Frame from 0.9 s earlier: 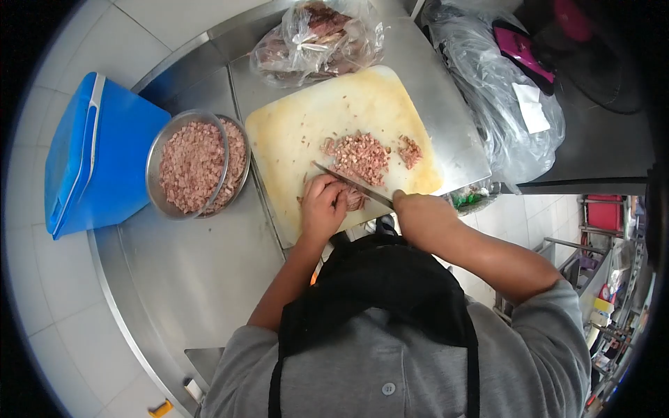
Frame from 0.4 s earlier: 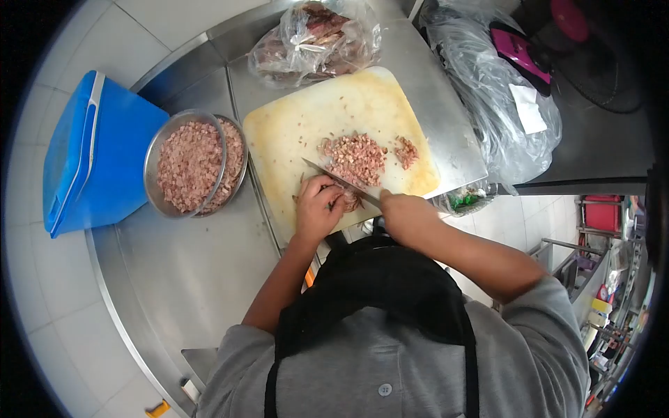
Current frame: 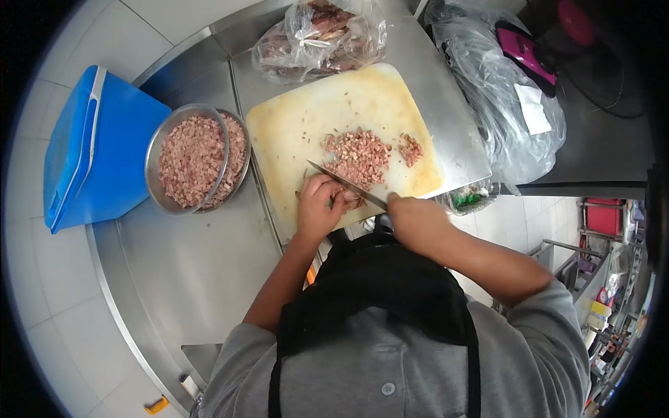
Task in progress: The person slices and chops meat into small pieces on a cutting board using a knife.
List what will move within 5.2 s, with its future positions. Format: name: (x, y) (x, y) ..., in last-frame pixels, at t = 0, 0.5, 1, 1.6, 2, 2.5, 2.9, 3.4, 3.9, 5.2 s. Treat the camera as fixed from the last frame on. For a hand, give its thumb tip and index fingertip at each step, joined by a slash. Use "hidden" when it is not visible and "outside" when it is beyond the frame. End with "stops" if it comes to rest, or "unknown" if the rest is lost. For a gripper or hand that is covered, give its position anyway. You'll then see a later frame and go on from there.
large kitchen knife: (361, 191) (379, 164) (366, 171) (366, 171) (364, 171) (375, 186) (372, 190) (365, 191) (383, 178) (366, 193)
bunch of meat strips: (339, 195) (350, 185) (351, 183) (349, 183) (349, 184) (345, 188) (340, 189) (340, 192) (349, 185) (335, 186)
pile of diced meat: (359, 157) (375, 137) (368, 144) stops
left hand: (340, 196)/(337, 187) (353, 192)/(350, 177) (358, 183)/(356, 177) (353, 181)/(351, 177) (348, 180)/(347, 175) (353, 188)/(349, 182) (344, 188)/(344, 182) (352, 196)/(350, 188) (363, 185)/(357, 179) (342, 196)/(344, 191)
right hand: (400, 217)/(397, 209) (406, 186)/(409, 182) (409, 194)/(403, 187) (412, 194)/(408, 189) (408, 196)/(404, 188) (411, 207)/(410, 201) (407, 212)/(407, 205) (401, 215)/(399, 209) (423, 202)/(419, 194) (406, 214)/(405, 209)

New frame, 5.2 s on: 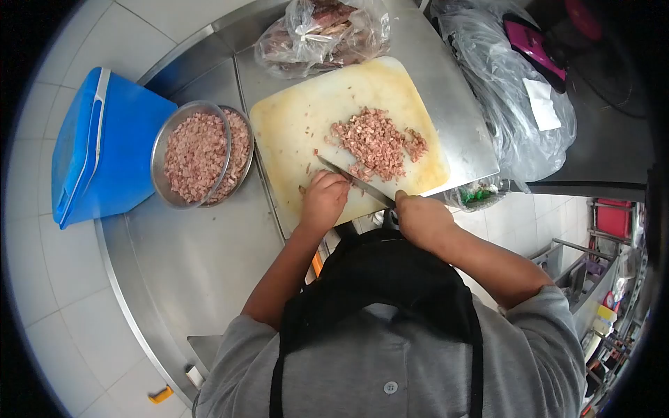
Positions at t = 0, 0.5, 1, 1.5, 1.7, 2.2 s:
large kitchen knife: (368, 188) (384, 177) (378, 183) (387, 175) (410, 173) (445, 185)
bunch of meat strips: (337, 181) (339, 180) (344, 180) (363, 172) hidden hidden
left hand: (345, 191)/(347, 186) (345, 178)/(344, 172) (355, 180)/(355, 177) (318, 176)/(313, 168) (329, 167)/(313, 148) (340, 148)/(314, 125)
right hand: (408, 211)/(407, 205) (412, 198)/(419, 192) (419, 206)/(417, 198) (429, 204)/(430, 198) (447, 201)/(448, 193) (474, 211)/(482, 209)

